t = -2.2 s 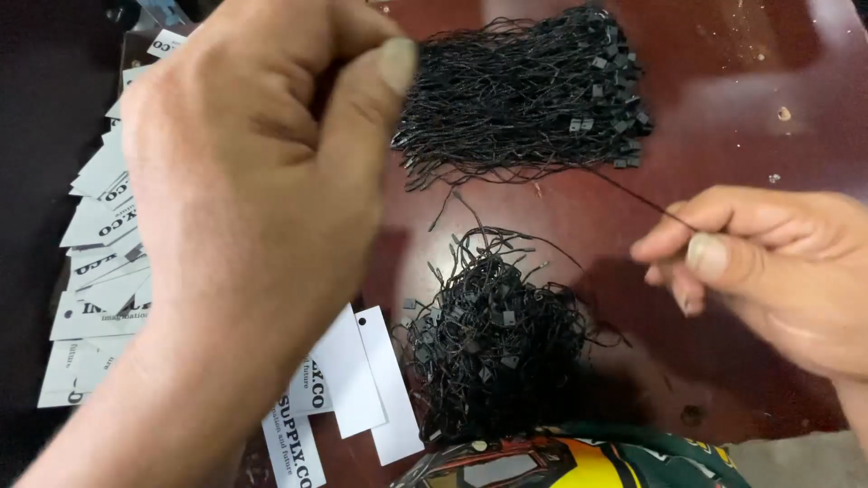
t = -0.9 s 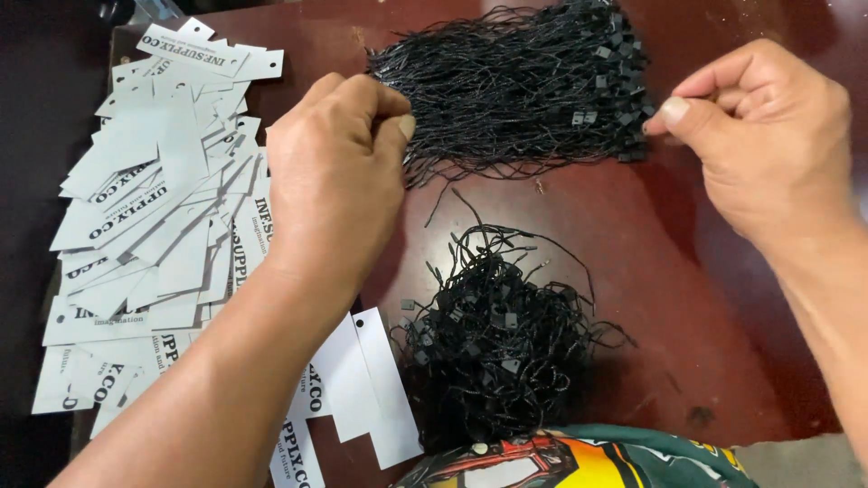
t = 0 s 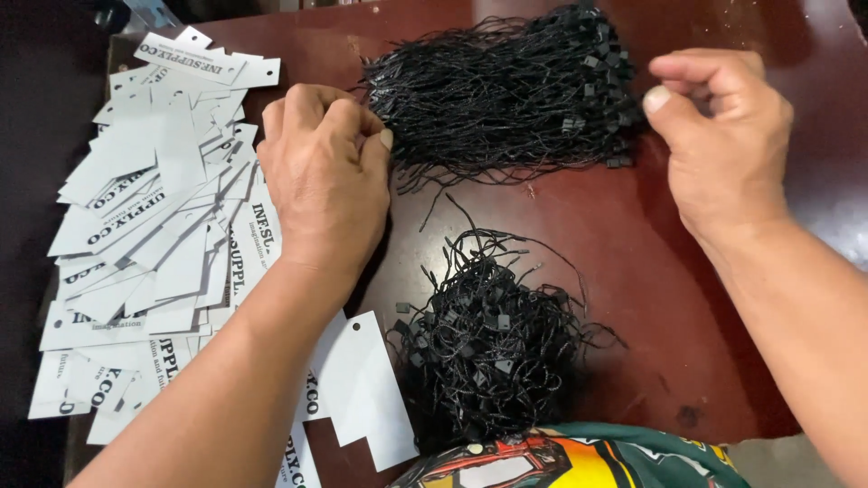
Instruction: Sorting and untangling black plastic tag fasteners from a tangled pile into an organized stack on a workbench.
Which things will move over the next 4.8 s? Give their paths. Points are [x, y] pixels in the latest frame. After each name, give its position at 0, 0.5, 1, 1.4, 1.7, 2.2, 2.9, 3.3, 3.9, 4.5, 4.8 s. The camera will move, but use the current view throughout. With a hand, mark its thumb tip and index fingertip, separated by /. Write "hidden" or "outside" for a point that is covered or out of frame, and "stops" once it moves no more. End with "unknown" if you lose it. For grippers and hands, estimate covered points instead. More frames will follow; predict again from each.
black string tag fastener: hidden [523, 282] [576, 287] [622, 319] [696, 317] [682, 298] [640, 256] [655, 296] [557, 203] [521, 128] [517, 132]
left hand: [380, 135]/[370, 143] [487, 299]/[473, 290] [477, 295]/[468, 291] [509, 306]/[466, 237] [605, 388]/[601, 388] [455, 418]/[526, 336] [474, 343]/[471, 352] [520, 357]/[499, 262] [398, 256]/[425, 260] [398, 136]/[410, 145] [401, 143]/[404, 152]
right hand: [657, 93]/[658, 66] [561, 286]/[539, 281] [626, 273]/[610, 268] [733, 288]/[741, 268] [808, 291]/[851, 270] [801, 294]/[785, 267] outside/[853, 169] [738, 268]/[775, 236] [703, 157]/[718, 139] [644, 105]/[649, 101] [632, 108]/[637, 102]

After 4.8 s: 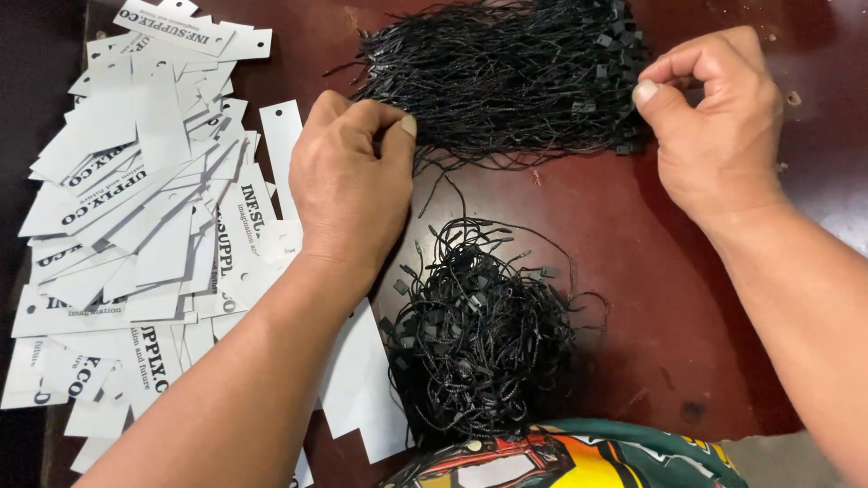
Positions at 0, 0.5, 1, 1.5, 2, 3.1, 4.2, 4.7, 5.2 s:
black string tag fastener: hidden hidden [543, 280] [572, 295] [717, 193] [529, 106] [524, 108] hidden hidden
left hand: [404, 121]/[406, 131] [380, 122]/[378, 103] [445, 230]/[454, 187] [561, 315]/[536, 232] [503, 304]/[513, 305] [386, 125]/[389, 137] [381, 127]/[381, 140] [375, 135]/[385, 134] [459, 242]/[473, 229]
right hand: [648, 89]/[654, 84] [670, 93]/[668, 83] [561, 279]/[576, 286] [614, 298]/[598, 295] outside [670, 76]/[676, 69] [662, 77]/[661, 72] [661, 78]/[655, 75] [607, 323]/[601, 322]

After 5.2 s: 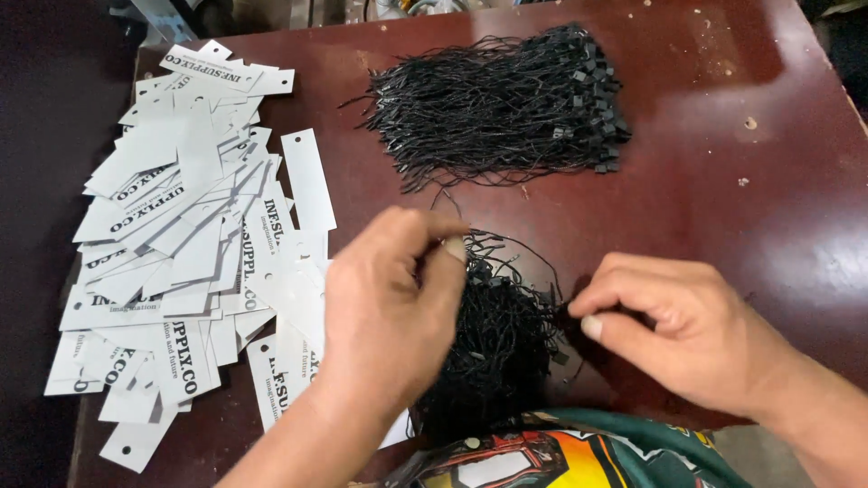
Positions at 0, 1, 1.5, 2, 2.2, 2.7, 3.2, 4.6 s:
black string tag fastener: hidden [625, 304] [712, 227] [746, 233] [667, 185] [494, 189] [512, 154] hidden
left hand: [451, 243]/[463, 234] [640, 341]/[627, 282] [535, 318]/[547, 308] [606, 308]/[619, 331] [496, 245]/[536, 267] [363, 181]/[372, 225] [384, 165]/[386, 178] [426, 222]/[439, 214]
right hand: [584, 318]/[580, 318] [645, 313]/[629, 294] unknown

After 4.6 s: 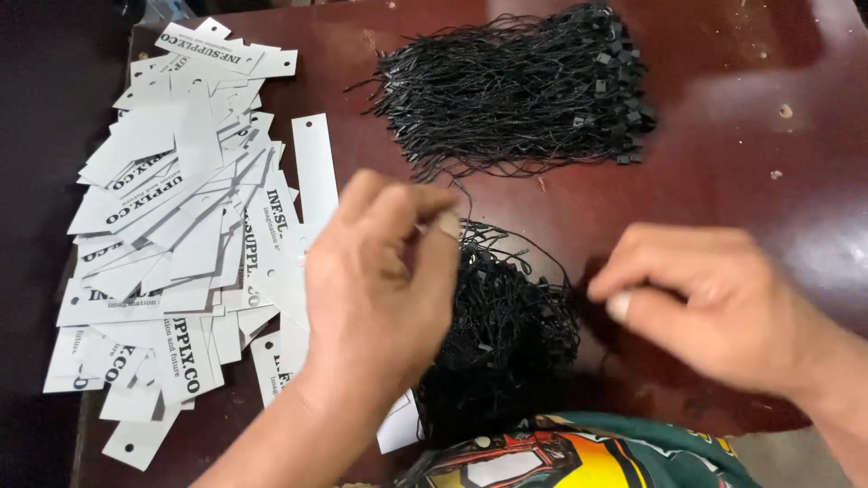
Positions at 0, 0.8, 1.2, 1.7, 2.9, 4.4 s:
black string tag fastener: hidden [567, 367] [570, 351] [624, 298] [715, 195] [524, 112]
left hand: [441, 215]/[455, 207] [495, 279]/[504, 275] [494, 280]/[505, 276] [636, 332]/[625, 235] [534, 288]/[538, 314] [396, 121]/[397, 126]
right hand: [614, 290]/[605, 287] [579, 371]/[604, 381] [598, 353]/[588, 356] [645, 312]/[643, 306] outside [650, 94]/[653, 88]

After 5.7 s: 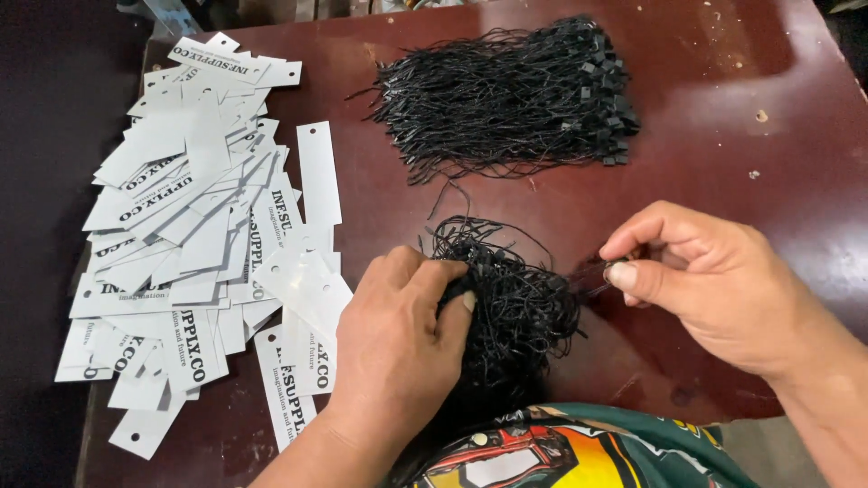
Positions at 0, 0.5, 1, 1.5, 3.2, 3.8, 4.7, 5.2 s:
black string tag fastener: [576, 277] [649, 284] [594, 288] [547, 303] [727, 212] [538, 125] [521, 119] hidden
left hand: [465, 295]/[460, 271] [552, 302]/[547, 309] [534, 289]/[555, 284] [506, 333]/[543, 336] [532, 283]/[533, 295] [403, 133]/[405, 160] [404, 141]/[397, 148] [441, 218]/[432, 227]
right hand: [616, 276]/[611, 259] [771, 213]/[755, 211] [628, 251]/[606, 237] [553, 305]/[528, 286] [825, 223]/[836, 180] [671, 107]/[679, 115] [633, 87]/[636, 86] [606, 224]/[595, 215]

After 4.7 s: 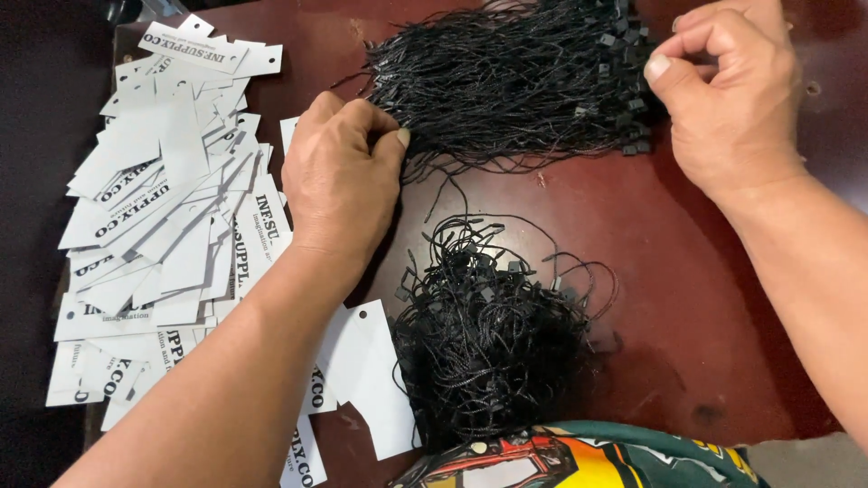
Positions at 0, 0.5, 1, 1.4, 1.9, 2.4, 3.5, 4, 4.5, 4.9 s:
black string tag fastener: hidden hidden [553, 295] [596, 279] [618, 291] [582, 319] [620, 328] [651, 300] [717, 215] [517, 106]
left hand: [398, 133]/[390, 142] [435, 232]/[427, 238] [485, 307]/[483, 298] [618, 375]/[586, 232] [544, 310]/[542, 314] [583, 305]/[594, 294] [650, 375]/[635, 277] [580, 360]/[554, 291] [524, 296]/[527, 323] [372, 121]/[386, 145]
right hand: [661, 62]/[664, 61] [625, 229]/[612, 218] [573, 290]/[585, 291] [656, 285]/[639, 284] [688, 266]/[685, 275] [592, 357]/[578, 312] [649, 331]/[624, 318] [746, 294]/[739, 270] unknown

